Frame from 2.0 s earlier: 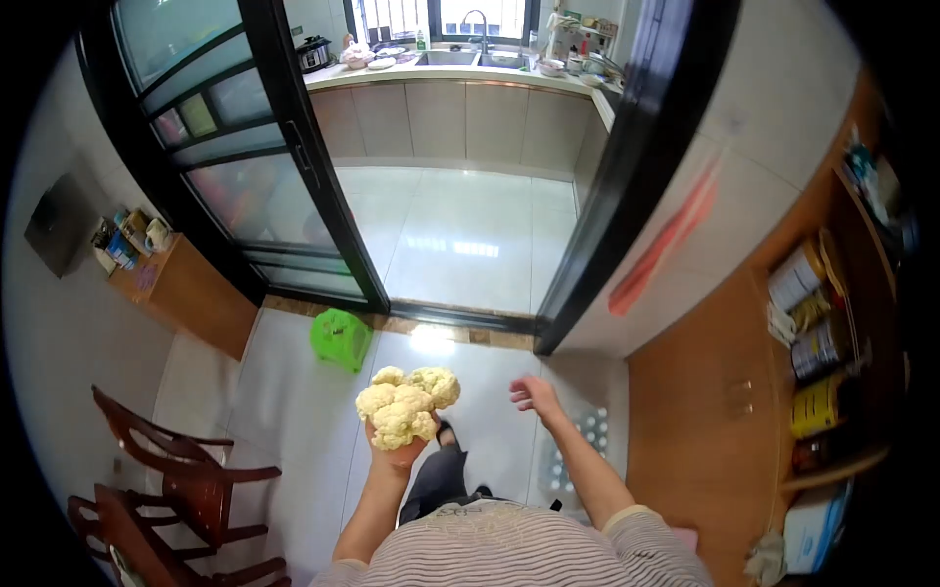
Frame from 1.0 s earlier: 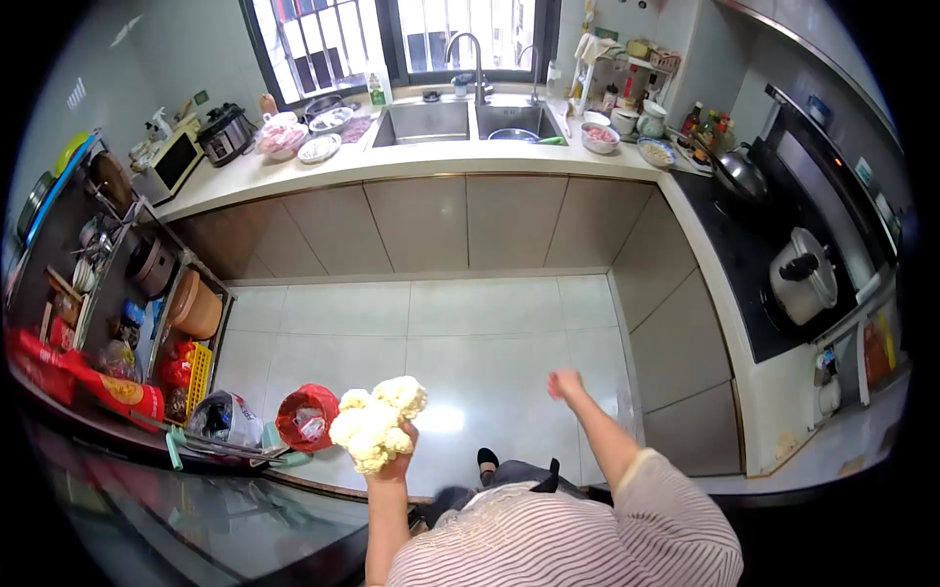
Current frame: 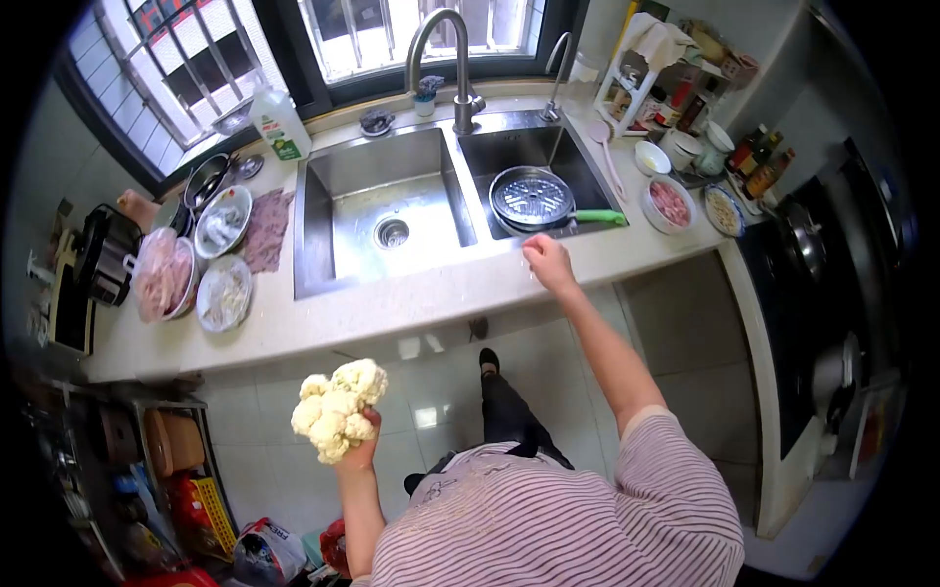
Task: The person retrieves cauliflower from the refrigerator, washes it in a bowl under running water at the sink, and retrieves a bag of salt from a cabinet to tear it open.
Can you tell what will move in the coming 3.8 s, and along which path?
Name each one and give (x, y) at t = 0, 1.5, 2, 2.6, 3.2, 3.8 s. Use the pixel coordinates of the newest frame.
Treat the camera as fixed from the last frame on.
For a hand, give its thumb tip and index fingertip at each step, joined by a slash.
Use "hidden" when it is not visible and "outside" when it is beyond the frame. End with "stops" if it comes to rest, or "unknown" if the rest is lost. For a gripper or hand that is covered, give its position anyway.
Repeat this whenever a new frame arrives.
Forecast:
cauliflower: (338, 408) (454, 220) (476, 214) (472, 226) (464, 213) (471, 224)
perforated steel steamer plate: (532, 197) (591, 134) (588, 136) (580, 142) (575, 120) (630, 118)
left hand: (311, 412)/(326, 389) (459, 214)/(459, 212) (482, 213)/(476, 204) (450, 213)/(469, 210) (468, 205)/(469, 204) (500, 235)/(490, 213)
right hand: (526, 249)/(525, 245) (584, 126)/(595, 136) (587, 137)/(591, 132) (588, 175)/(580, 141) (596, 119)/(596, 116) (641, 108)/(644, 105)

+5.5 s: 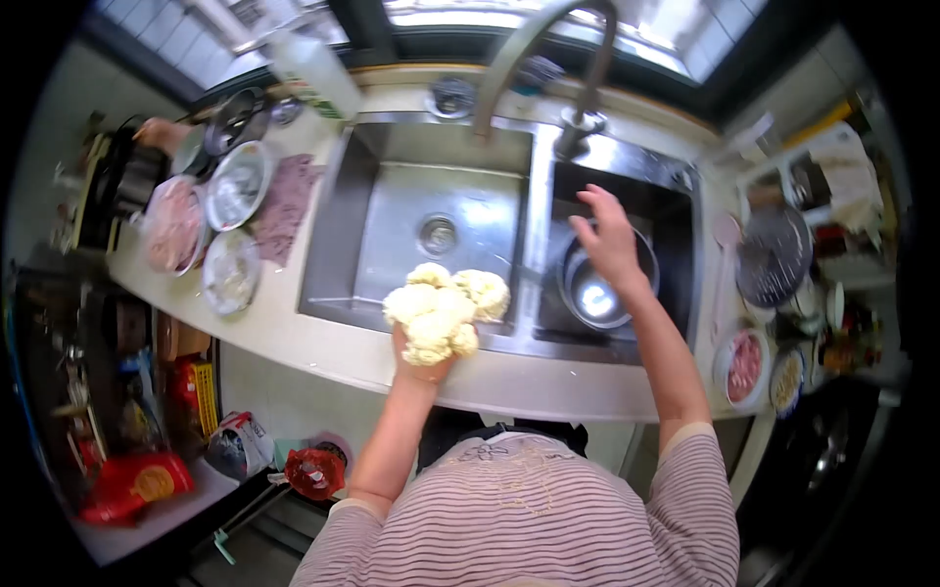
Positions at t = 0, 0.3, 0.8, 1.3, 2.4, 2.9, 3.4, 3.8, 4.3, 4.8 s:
cauliflower: (441, 311) (342, 304) (294, 325) (206, 329) (138, 221) (187, 130) (227, 120) stops
small steel bowl: hidden (232, 130) (232, 130) (222, 134) (245, 106) (314, 182) (331, 209) (325, 211) (292, 164) (283, 123)
bunch of black chopsticks: hidden (236, 122) (236, 122) (218, 131) (249, 88) (329, 159) (346, 190) (341, 193) (312, 142) (303, 100)
left hand: (451, 319)/(447, 285) (335, 293)/(350, 275) (273, 322)/(296, 304) (198, 322)/(214, 310) (137, 226)/(146, 208) (189, 128)/(202, 117) (227, 122)/(234, 113) (242, 125)/(248, 120) (224, 145)/(231, 142) (214, 128)/(216, 129)
right hand: (580, 218)/(587, 196) (480, 205)/(482, 194) (299, 197)/(301, 190) (227, 127)/(226, 118) (242, 100)/(252, 87) (313, 175)/(324, 158) (332, 204)/(345, 186) (326, 205)/(339, 187) (293, 157)/(304, 138) (288, 120)/(299, 103)

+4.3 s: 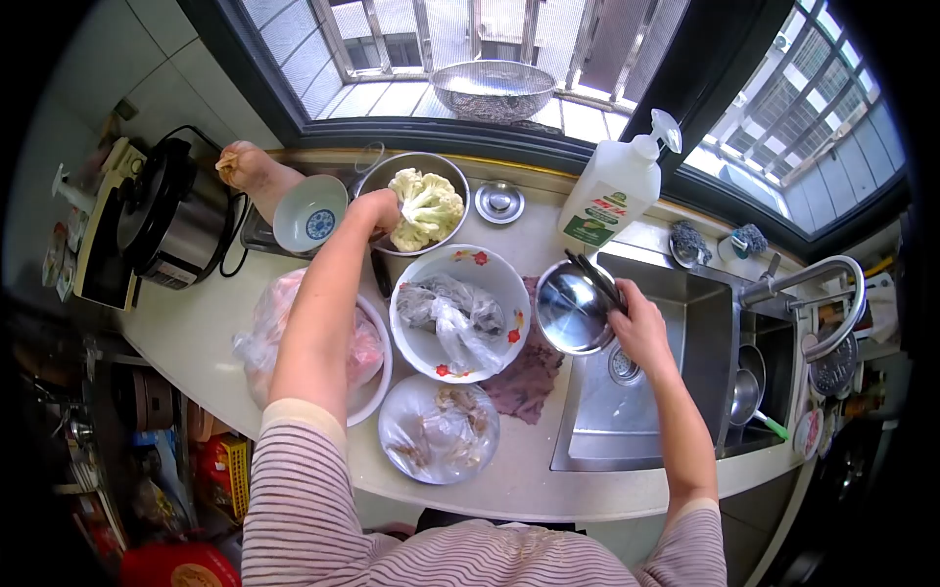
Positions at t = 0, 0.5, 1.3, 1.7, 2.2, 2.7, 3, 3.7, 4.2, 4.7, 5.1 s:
cauliflower: (425, 208) (425, 208) (425, 208) (425, 208) (425, 208) (428, 198) (462, 169) (771, 397) (781, 366) (778, 364) (786, 363)
large steel bowl: (413, 204) (413, 204) (413, 204) (413, 204) (410, 203) (406, 192) (411, 158) (735, 389) (753, 356) (755, 354) (760, 352)
small steel bowl: (576, 307) (538, 237) (526, 241) stops
bunch of black chopsticks: (595, 280) (558, 209) (549, 217) (548, 212) (532, 229) (539, 233) (548, 245) stops
metal spoon: hidden (392, 205) (455, 213) (509, 246) (513, 253) (513, 253) (513, 253) hidden hidden hidden hidden
left hand: (385, 225)/(390, 221) (382, 197)/(381, 197) (427, 208)/(429, 209) (413, 199)/(414, 195) (353, 223)/(340, 220) (367, 226)/(366, 218) (370, 198)/(369, 182) (735, 397)/(732, 379) (754, 370)/(748, 356) (787, 363)/(794, 341) (773, 344)/(768, 325)
right hand: (615, 312)/(616, 284) (576, 245)/(586, 225) (560, 248)/(570, 239) (565, 242)/(573, 230) (541, 236)/(542, 225) (572, 273)/(581, 250) (671, 331)/(678, 321) (799, 321)/(803, 317) (793, 339)/(791, 333) (784, 375)/(788, 357) (793, 373)/(797, 354)

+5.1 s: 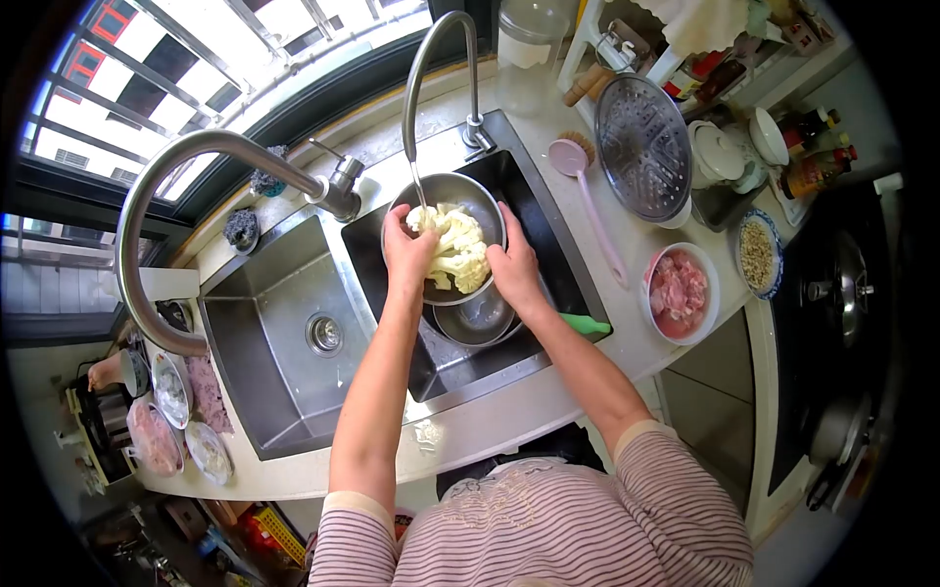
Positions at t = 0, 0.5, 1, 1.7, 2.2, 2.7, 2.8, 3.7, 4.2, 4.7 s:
cauliflower: (452, 247) (468, 250) (469, 253) (487, 267) (503, 272) (484, 266) (477, 253) (427, 278) (408, 256) (425, 275)
large steel bowl: (445, 239) (455, 246) (451, 252) (456, 268) (460, 271) (466, 266) (467, 255) (441, 261) (429, 249) (433, 264)
left hand: (430, 227)/(410, 207) (423, 259)/(449, 224) (433, 257)/(435, 238) (442, 275)/(470, 256) (465, 269)/(474, 249) (454, 261)/(452, 224) (425, 259)/(408, 224) (429, 309)/(414, 279) (425, 302)/(413, 272) (418, 308)/(410, 280)
right hand: (497, 245)/(504, 205) (508, 236)/(503, 202) (506, 239)/(501, 206) (509, 243)/(492, 215) (508, 244)/(495, 217) (511, 246)/(500, 214) (517, 239)/(509, 205) (449, 257)/(445, 247) (441, 263)/(422, 236) (471, 230)/(469, 209)

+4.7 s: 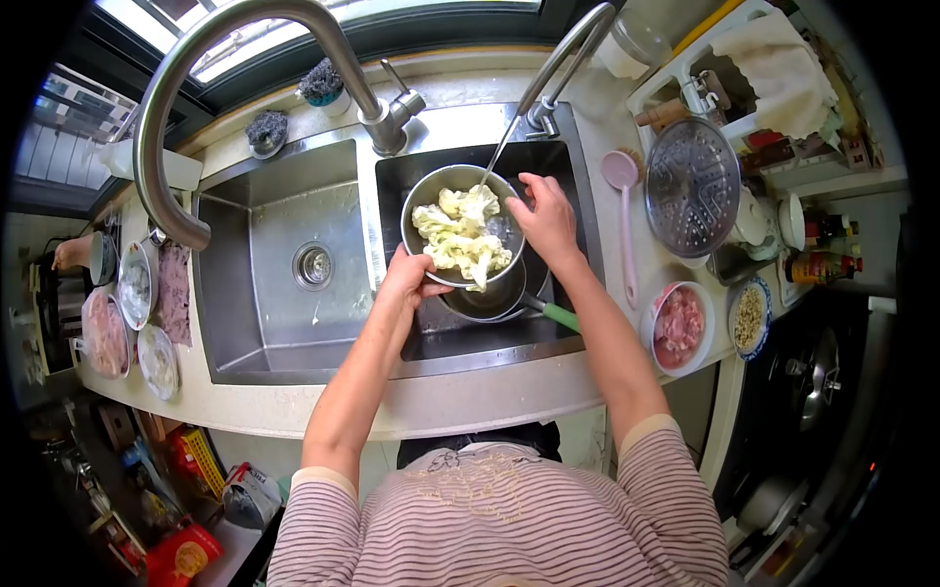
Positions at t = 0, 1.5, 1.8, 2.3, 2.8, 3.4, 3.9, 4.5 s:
cauliflower: (461, 233) (481, 209) (463, 213) (457, 228) (378, 255) (396, 283) (412, 306) (581, 373)
large steel bowl: (463, 226) (483, 201) (463, 210) (462, 227) (369, 260) (261, 307) (416, 306) (583, 378)
left hand: (436, 265)/(432, 235) (476, 246)/(445, 219) (450, 261)/(427, 228) (423, 275)/(409, 229) (357, 281)/(320, 245) (278, 310)/(281, 279) (345, 334)/(308, 298) (539, 383)/(537, 356)
right hand: (515, 205)/(518, 184) (518, 230)/(519, 215) (536, 154)/(546, 138) (551, 129)/(559, 130) (414, 267)/(434, 209) (286, 345)/(248, 299) (477, 325)/(484, 286) (700, 364)/(705, 353)

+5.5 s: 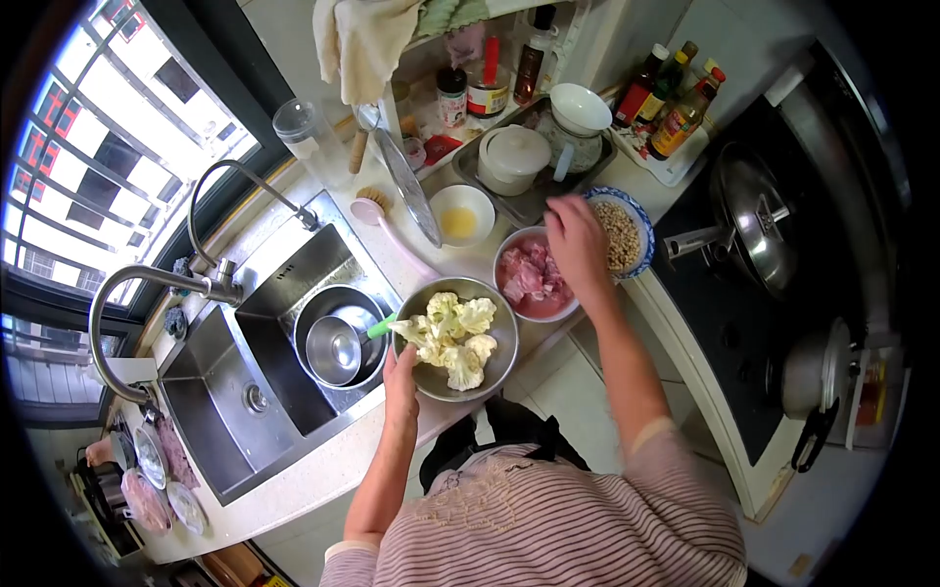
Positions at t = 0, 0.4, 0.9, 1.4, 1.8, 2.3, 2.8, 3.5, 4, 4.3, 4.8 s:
white ceramic jar lid: (517, 151) (504, 151) (511, 116) (507, 125) (523, 117) stops
white ceramic spoon: hidden hidden (523, 164) (523, 164) (515, 164) (511, 158) (509, 160) (516, 155) (482, 308) (492, 283) (505, 154)
left hand: (410, 347)/(408, 333) (412, 351)/(406, 335) (411, 351)/(406, 335) (410, 349)/(408, 335) (410, 350)/(407, 334) (410, 350)/(408, 334) (410, 350)/(407, 334) (410, 349)/(408, 334) (406, 346)/(396, 334) (407, 354)/(382, 342) (405, 354)/(395, 342)
right hand: (553, 214)/(555, 200) (510, 142)/(511, 138) (500, 108)/(502, 106) (497, 112)/(497, 110) (530, 153)/(534, 153) (524, 150)/(525, 149) (519, 150)/(515, 155) (546, 158)/(539, 156) (517, 302)/(511, 298) (528, 269)/(521, 268) (523, 145)/(522, 144)

